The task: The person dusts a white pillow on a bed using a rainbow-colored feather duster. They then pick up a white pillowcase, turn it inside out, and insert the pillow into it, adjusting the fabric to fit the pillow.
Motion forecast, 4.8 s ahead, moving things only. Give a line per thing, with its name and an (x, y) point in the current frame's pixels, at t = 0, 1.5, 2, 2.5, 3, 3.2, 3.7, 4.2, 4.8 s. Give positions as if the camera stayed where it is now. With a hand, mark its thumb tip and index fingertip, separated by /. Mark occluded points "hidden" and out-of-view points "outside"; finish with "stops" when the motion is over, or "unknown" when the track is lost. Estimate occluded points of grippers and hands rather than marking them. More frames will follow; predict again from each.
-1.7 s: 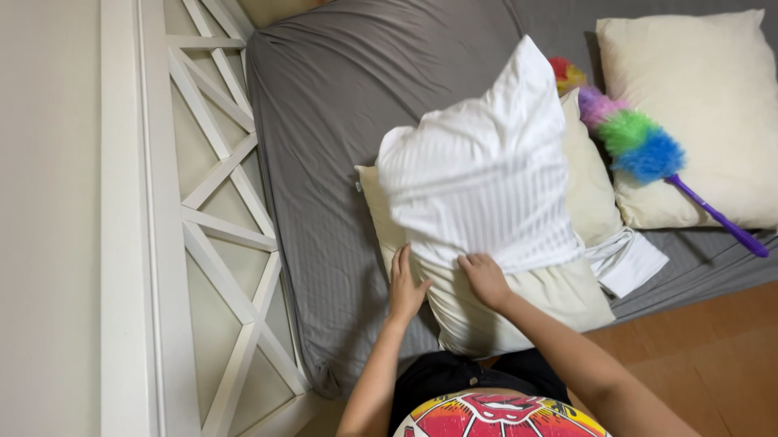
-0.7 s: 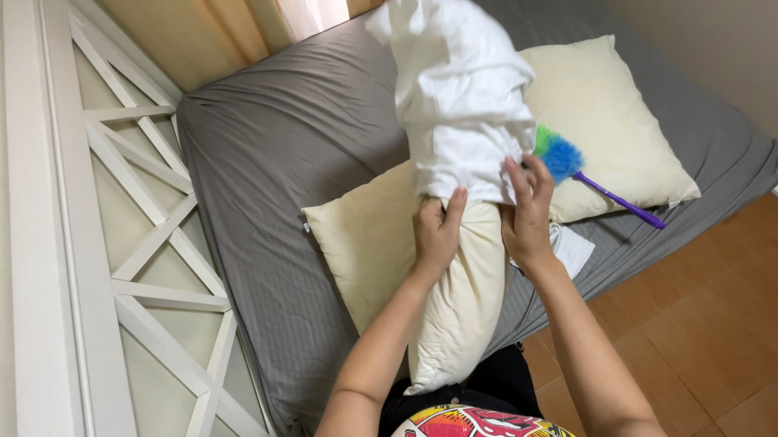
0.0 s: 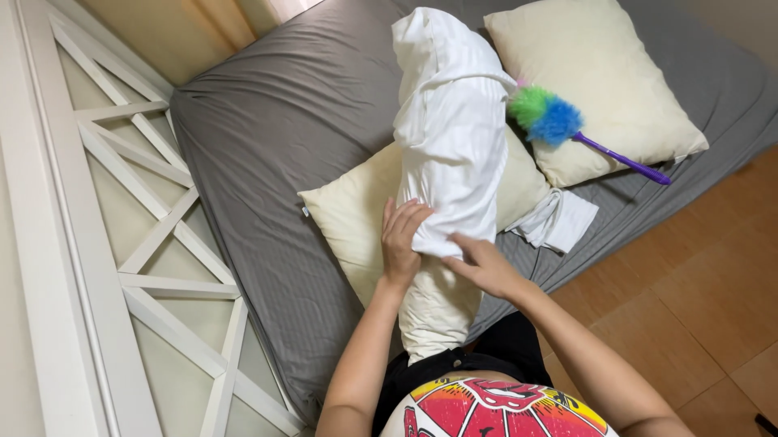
cream pillow: (441, 277) (438, 320) (455, 295) (429, 307) (440, 246) (446, 226) (451, 294) (448, 296) (463, 299)
white striped pillowcase: (452, 140) (445, 155) (466, 136) (527, 172) (456, 118) (435, 54) (420, 178) (420, 176) (406, 179)
left hand: (428, 229)/(430, 210) (436, 260)/(431, 236) (446, 257)/(450, 239) (412, 264)/(426, 253) (418, 196)/(418, 190) (422, 134)/(416, 121) (395, 273)/(398, 254) (409, 277)/(412, 255) (442, 302)/(436, 290)
right hand: (447, 264)/(444, 252) (465, 279)/(464, 266) (488, 241)/(484, 218) (444, 287)/(447, 272) (467, 201)/(463, 170) (466, 122)/(460, 102) (442, 282)/(435, 266) (460, 267)/(453, 244) (485, 244)/(481, 228)

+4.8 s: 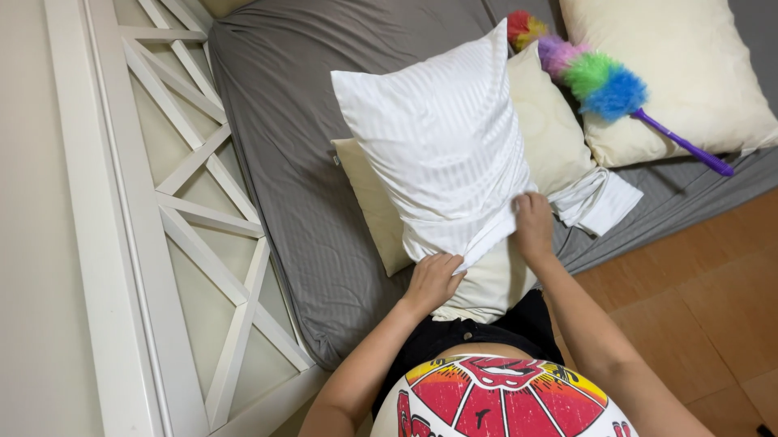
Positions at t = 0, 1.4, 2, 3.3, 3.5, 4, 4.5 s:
cream pillow: (484, 273) (490, 209) (546, 122) (549, 172) (523, 161) (487, 201) (458, 214)
white striped pillowcase: (440, 146) (388, 166) (355, 30) (446, 124) (426, 129) (427, 137) (403, 141)
left hand: (463, 274)/(458, 261) (439, 198)/(425, 170) (445, 154)/(413, 117) (491, 215)/(491, 201) (470, 214)/(458, 206) (427, 214)/(419, 208) (439, 207)/(438, 184)
right hand: (513, 220)/(511, 204) (570, 160)/(574, 148) (675, 240)/(727, 182) (475, 177)/(482, 169) (451, 198)/(464, 185) (519, 225)/(546, 187) (487, 225)/(508, 203)

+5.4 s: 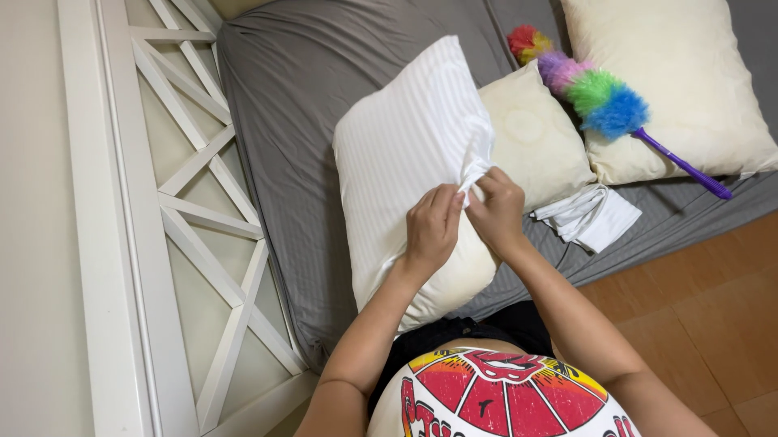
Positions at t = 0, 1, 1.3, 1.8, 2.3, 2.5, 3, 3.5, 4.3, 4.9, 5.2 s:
cream pillow: (444, 237) (472, 198) (468, 201) (434, 186) (434, 183) (431, 172) (287, 66) (294, 173) (280, 178) stops
white striped pillowcase: (407, 164) (420, 153) (418, 153) (434, 186) (434, 183) (431, 172) (290, 71) (294, 173) (280, 178) stops
white pillowcase: (590, 218) (590, 218) (590, 218) (590, 218) (590, 218) (590, 218) (590, 218) (590, 218) (590, 218) (591, 157) (586, 139)
left hand: (461, 195)/(459, 200) (462, 204)/(450, 147) (465, 217)/(444, 164) (459, 262)/(452, 242) (414, 260)/(382, 271) (377, 224)/(370, 228) (111, 93)/(61, 80) (296, 231)/(269, 234) (473, 194)/(463, 182) (529, 213)/(522, 205) (547, 210)/(535, 188)
right hand: (468, 191)/(472, 186) (603, 196)/(596, 192) (510, 208)/(544, 161) (548, 202)/(539, 183) (504, 219)/(526, 214) (497, 179)/(507, 182) outside (365, 234)/(370, 205) (495, 189)/(501, 184) (556, 200)/(565, 199) (568, 181)/(554, 185)

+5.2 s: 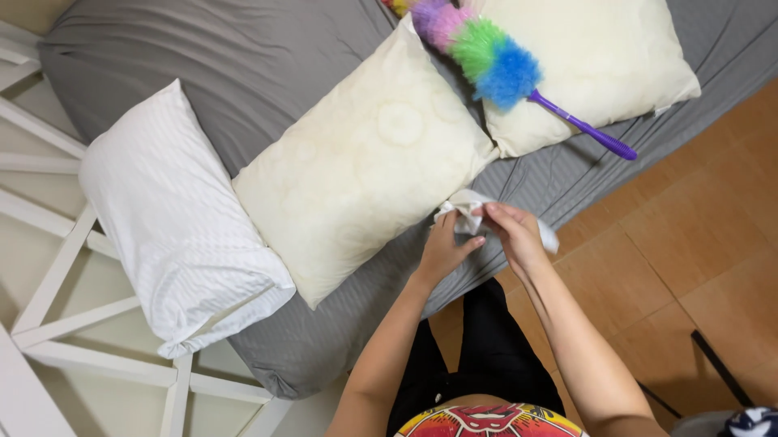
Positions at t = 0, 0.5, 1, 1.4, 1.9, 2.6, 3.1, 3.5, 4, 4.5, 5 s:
white pillowcase: (486, 216) (434, 278) (391, 342) (405, 319) (421, 266) stops
rainbow feather duster: (494, 61) (494, 61) (494, 61) (494, 61) (494, 61) (458, 67) (359, 115) (488, 62) (583, 111) (560, 52) (453, 96)
left hand: (477, 237)/(461, 212) (439, 284)/(444, 295) (349, 349)/(344, 312) (388, 288)/(399, 291) (431, 204)/(412, 185) (367, 202)/(356, 202) (352, 203)/(336, 202) (348, 206)/(326, 200) (383, 223)/(355, 200) (384, 226)/(355, 202) (366, 222)/(344, 206)
right hand: (493, 206)/(480, 209) (428, 315)/(441, 265) (413, 345)/(397, 339) (436, 308)/(429, 293) (496, 138)/(507, 127) (487, 126)/(495, 124) (424, 154)/(423, 141) (467, 162)/(470, 156) (456, 191)/(456, 188) (500, 190)/(505, 186) (490, 179)/(491, 181)

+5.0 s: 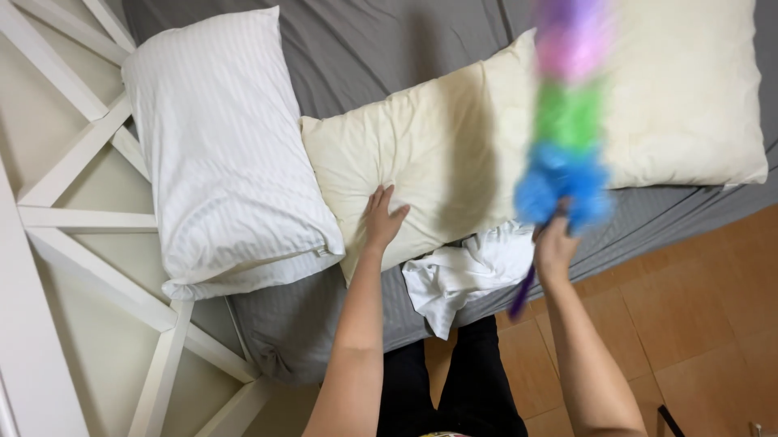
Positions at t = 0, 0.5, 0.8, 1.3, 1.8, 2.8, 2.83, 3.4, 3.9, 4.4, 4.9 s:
cream pillow with ring stain: (432, 152) (452, 155) (446, 158) (455, 25) (439, 122) stops
rainbow feather duster: (568, 121) (420, 206) (518, 183) (737, 220) (565, 177) (588, 65) (685, 48) (516, 31) (415, 152) (509, 209) (542, 209)
left hand: (407, 208)/(390, 184) (367, 241)/(340, 256) (371, 211)/(353, 202) outside (486, 235)/(479, 213) (390, 177)/(378, 164) (390, 173)/(379, 160) (359, 175)/(354, 166) (360, 184)/(350, 176) (453, 200)/(441, 188) (486, 230)/(470, 216)
right hand: (560, 214)/(557, 216) (455, 266)/(455, 272) (522, 249)/(510, 272) (647, 286)/(619, 296) (544, 251)/(544, 257) (554, 175)/(551, 184) (581, 165)/(589, 165) (490, 156)/(478, 189) (454, 220)/(458, 229) (516, 254)/(516, 253) (540, 251)/(538, 253)

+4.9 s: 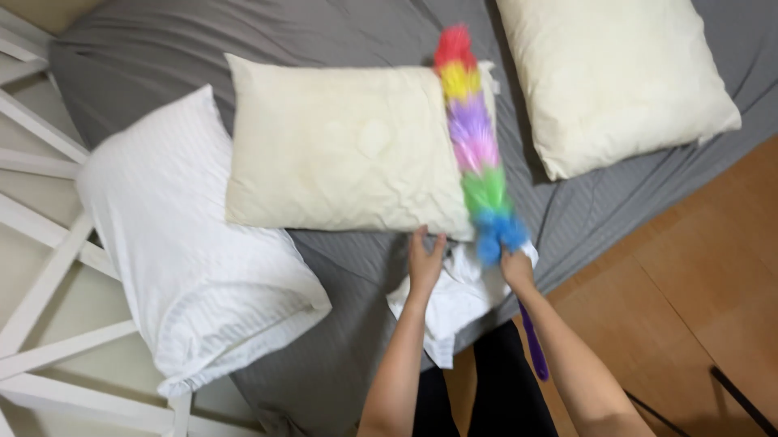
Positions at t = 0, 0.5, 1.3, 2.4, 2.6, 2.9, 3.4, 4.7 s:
cream pillow with ring stain: (359, 146) (355, 140) (343, 234) stops
white pillowcase: (459, 294) (459, 294) (504, 314) outside outside outside outside outside
rainbow feather duster: (486, 194) (540, 111) (521, 153) stops
left hand: (443, 231)/(426, 222) (459, 216)/(442, 225) (371, 319)/(361, 317) outside outside outside outside outside
right hand: (507, 232)/(508, 234) (520, 190)/(545, 171) (531, 293)/(526, 280) outside outside outside outside outside

